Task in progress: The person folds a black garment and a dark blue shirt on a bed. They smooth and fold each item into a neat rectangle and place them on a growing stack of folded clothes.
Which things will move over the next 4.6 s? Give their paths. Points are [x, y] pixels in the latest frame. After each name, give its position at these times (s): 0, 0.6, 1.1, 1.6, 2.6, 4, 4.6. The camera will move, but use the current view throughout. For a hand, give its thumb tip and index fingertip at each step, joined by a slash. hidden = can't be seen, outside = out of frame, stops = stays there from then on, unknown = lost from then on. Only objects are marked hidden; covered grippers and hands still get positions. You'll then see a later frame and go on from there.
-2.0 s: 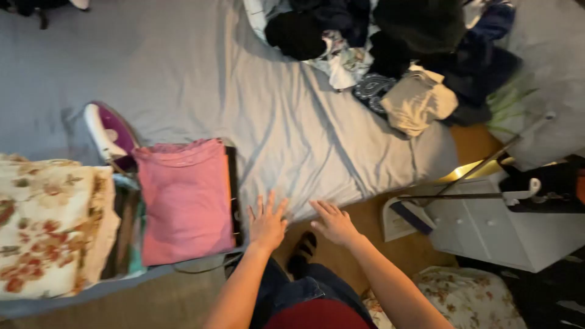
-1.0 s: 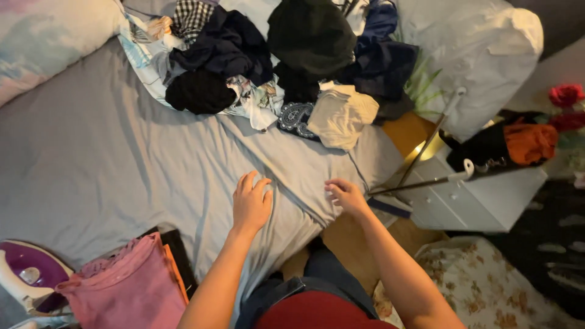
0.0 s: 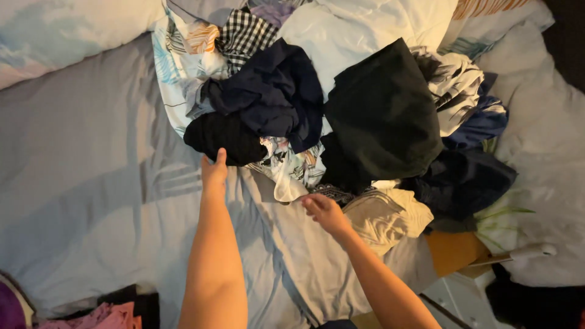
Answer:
black garment: [224, 138] [205, 200] [240, 301] [221, 317] outside outside outside
left hand: [222, 150]/[208, 152] [231, 284]/[238, 278] outside outside outside outside outside
right hand: [307, 200]/[303, 201] [301, 193]/[302, 171] [304, 272]/[314, 264] [289, 282]/[312, 271] outside outside outside

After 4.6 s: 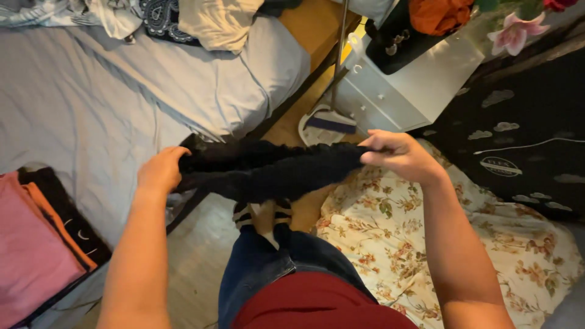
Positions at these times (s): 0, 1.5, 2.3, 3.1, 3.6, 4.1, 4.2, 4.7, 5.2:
black garment: [270, 171] [253, 142] [172, 123] [108, 107] [76, 117] [59, 145] [42, 125] outside outside
left hand: [170, 167]/[183, 155] [153, 158]/[138, 129] [146, 212]/[144, 222] [30, 191]/[49, 191] outside outside outside outside outside
right hand: [365, 159]/[379, 160] [359, 69]/[341, 65] [258, 101]/[274, 89] [208, 36]/[204, 34] [178, 9]/[156, 15] [162, 58]/[138, 60] [152, 74]/[132, 43] [134, 5]/[149, 12] [184, 15]/outside

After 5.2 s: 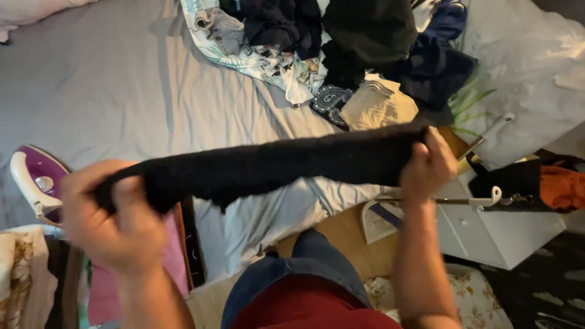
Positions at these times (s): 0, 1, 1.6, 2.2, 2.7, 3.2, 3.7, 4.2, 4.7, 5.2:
black garment: [265, 166] [261, 172] [252, 174] [262, 182] [264, 181] [268, 180] [275, 85] [276, 173] [269, 172] [266, 170]
left hand: [130, 174]/[125, 174] [209, 181]/[186, 184] [191, 227]/[176, 229] [210, 177]/[189, 186] [212, 175]/[196, 185] [193, 171]/[188, 176] [160, 107]/[166, 103] [214, 222]/[197, 223] [209, 208]/[192, 206] [216, 162]/[209, 151]
right hand: [418, 138]/[426, 126] [313, 146]/[319, 132] [319, 150]/[332, 137] [328, 157]/[335, 152] [330, 161]/[334, 148] [354, 144]/[355, 146] [426, 56]/[423, 57] [357, 168]/[361, 166] [344, 149]/[345, 143] [313, 141]/[301, 131]

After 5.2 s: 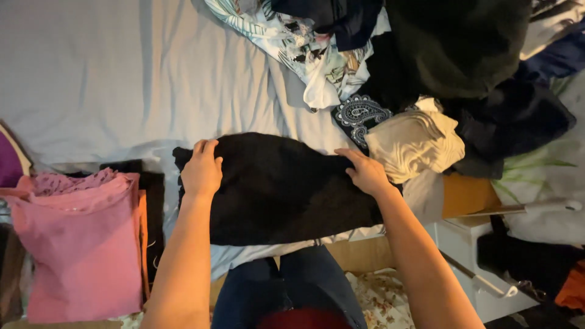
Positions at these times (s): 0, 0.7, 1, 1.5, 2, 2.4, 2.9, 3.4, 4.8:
black garment: [279, 190] [276, 204] [273, 206] [286, 205] [288, 210] [276, 205] [271, 199] [271, 199] [236, 199]
left hand: [219, 159]/[214, 142] [213, 166]/[206, 158] [215, 213]/[214, 208] [212, 217]/[212, 203] [206, 197]/[179, 200] [192, 194]/[168, 188] [248, 203]/[230, 183] [351, 231]/[350, 203] [214, 225]/[207, 213]
right hand: [348, 171]/[339, 152] [354, 181]/[356, 169] [367, 187]/[363, 174] [366, 204]/[364, 189] [383, 188]/[407, 182] [371, 196]/[382, 195] [360, 191]/[379, 180] [380, 199]/[372, 172] [235, 166]/[228, 158]

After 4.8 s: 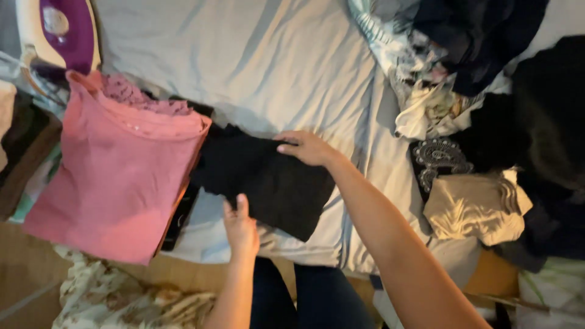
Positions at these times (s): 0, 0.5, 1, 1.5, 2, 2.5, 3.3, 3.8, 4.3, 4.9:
black garment: [265, 181] [270, 180] [281, 195] [279, 238] [182, 134] [160, 129] [141, 120] stops
left hand: [241, 196]/[235, 182] [255, 213]/[245, 214] [264, 225]/[264, 209] [251, 293]/[258, 240] outside [21, 171]/[29, 143] [68, 197]/[58, 156] [72, 201]/[64, 155] [170, 257]/[186, 243] [310, 207]/[323, 194]
right hand: [280, 149]/[275, 139] [298, 166]/[303, 136] [314, 206]/[313, 202] [319, 265]/[298, 255] [149, 247]/[172, 211] [130, 204]/[159, 195] [79, 194]/[86, 167] [107, 217]/[126, 187] [238, 290]/[242, 279] [362, 284]/[362, 271]

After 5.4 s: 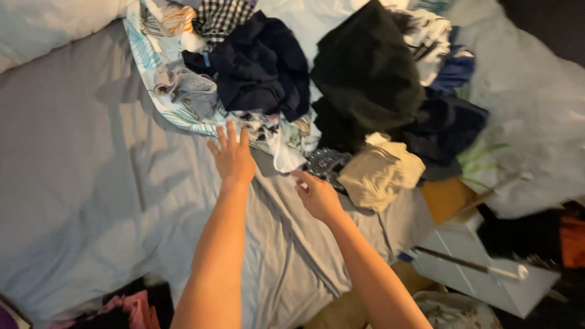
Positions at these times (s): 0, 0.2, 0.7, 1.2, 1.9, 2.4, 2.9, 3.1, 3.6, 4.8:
dark blue shirt: [261, 71] [261, 71] [274, 121] [263, 244] [279, 264] [289, 269] [398, 274] [445, 267] [325, 300] [280, 294]
left hand: [244, 153]/[243, 129] [243, 130]/[240, 122] [321, 240]/[317, 216] [235, 249]/[228, 247] [249, 253]/[246, 242] [304, 312]/[292, 267] outside outside outside [371, 234]/[382, 224]
right hand: [298, 187]/[293, 173] [288, 172]/[285, 158] [310, 179]/[313, 152] outside [266, 230]/[235, 203] [290, 302]/[289, 285] [531, 309]/[519, 295] outside [464, 223]/[470, 204] [391, 289]/[385, 280]

